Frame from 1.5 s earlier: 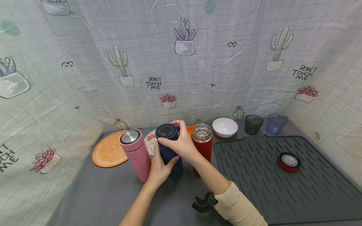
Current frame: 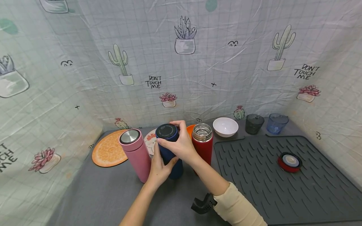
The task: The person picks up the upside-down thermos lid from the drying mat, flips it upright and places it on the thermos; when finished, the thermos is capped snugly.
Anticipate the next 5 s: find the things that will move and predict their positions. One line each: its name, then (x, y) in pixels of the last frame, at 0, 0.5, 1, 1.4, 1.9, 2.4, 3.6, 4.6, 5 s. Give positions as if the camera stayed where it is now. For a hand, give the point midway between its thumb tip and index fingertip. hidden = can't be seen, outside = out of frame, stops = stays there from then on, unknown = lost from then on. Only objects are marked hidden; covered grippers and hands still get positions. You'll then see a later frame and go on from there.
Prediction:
left hand: (169, 147) (169, 147) (169, 147) (170, 147) (169, 148) (169, 147) (160, 154) (173, 196) (172, 197)
right hand: (164, 131) (165, 129) (164, 129) (162, 130) (163, 131) (163, 131) (176, 137) (277, 154) (292, 159)

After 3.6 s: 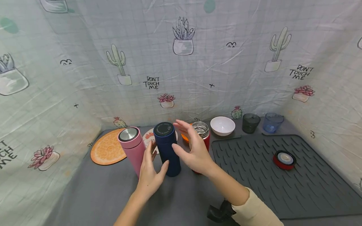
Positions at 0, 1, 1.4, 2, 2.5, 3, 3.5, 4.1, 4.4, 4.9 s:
red thermos lid with steel top: (284, 159) (282, 158) (285, 159) (282, 159) (266, 154) (230, 166) (195, 192) (188, 206) (184, 200) (183, 193)
left hand: (158, 151) (171, 193) (170, 194) (168, 192) (166, 188) (173, 188) (183, 189) (186, 198) (184, 194) (182, 194)
right hand: (173, 134) (272, 152) (286, 157) (281, 157) (264, 153) (227, 166) (192, 194) (183, 207) (187, 200) (187, 194)

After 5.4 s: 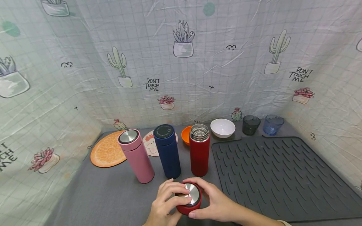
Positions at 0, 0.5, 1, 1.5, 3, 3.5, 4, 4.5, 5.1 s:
red thermos lid with steel top: (189, 198) (196, 176) (210, 129) (205, 125) (200, 126) stops
left hand: (189, 203) (187, 176) (198, 146) stops
right hand: (186, 196) (193, 176) (208, 130) (203, 125) (194, 126) stops

